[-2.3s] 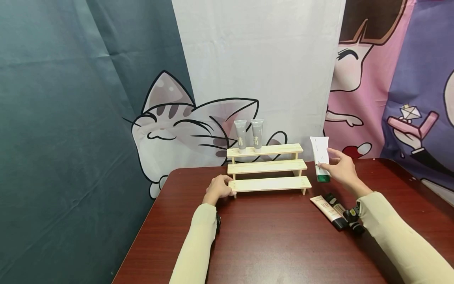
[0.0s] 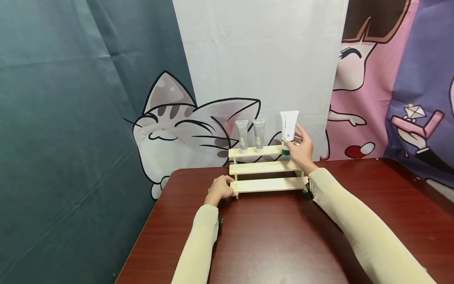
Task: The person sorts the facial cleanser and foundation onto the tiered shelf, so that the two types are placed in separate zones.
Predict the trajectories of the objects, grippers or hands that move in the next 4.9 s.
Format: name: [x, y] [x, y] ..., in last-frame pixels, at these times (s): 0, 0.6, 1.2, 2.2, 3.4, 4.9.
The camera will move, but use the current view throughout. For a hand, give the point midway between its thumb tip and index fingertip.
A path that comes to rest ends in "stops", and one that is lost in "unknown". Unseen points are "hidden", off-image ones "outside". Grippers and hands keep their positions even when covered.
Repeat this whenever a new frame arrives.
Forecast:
right hand: [291, 131] [286, 131] [285, 132] [304, 143] [325, 196] [324, 209]

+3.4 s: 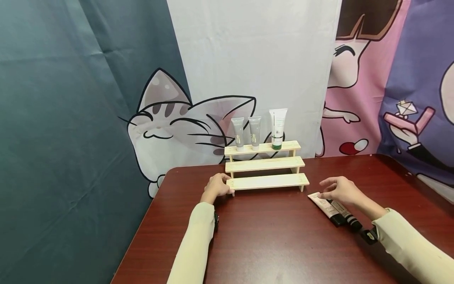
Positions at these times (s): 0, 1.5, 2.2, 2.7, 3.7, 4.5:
beige BB cream tube with black cap: [326, 208] [322, 206] [322, 205] [312, 188] [271, 161] [251, 154]
right hand: [320, 193] [319, 205] [316, 203] [306, 182] [274, 153] [255, 147]

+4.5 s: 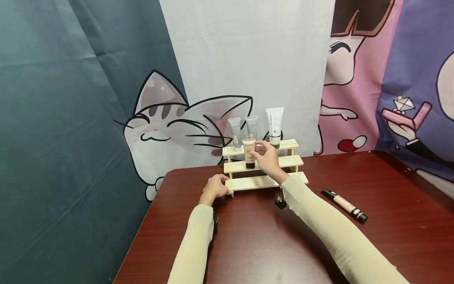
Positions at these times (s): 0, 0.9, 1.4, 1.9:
right hand: [252, 147] [252, 150] [305, 176] unknown

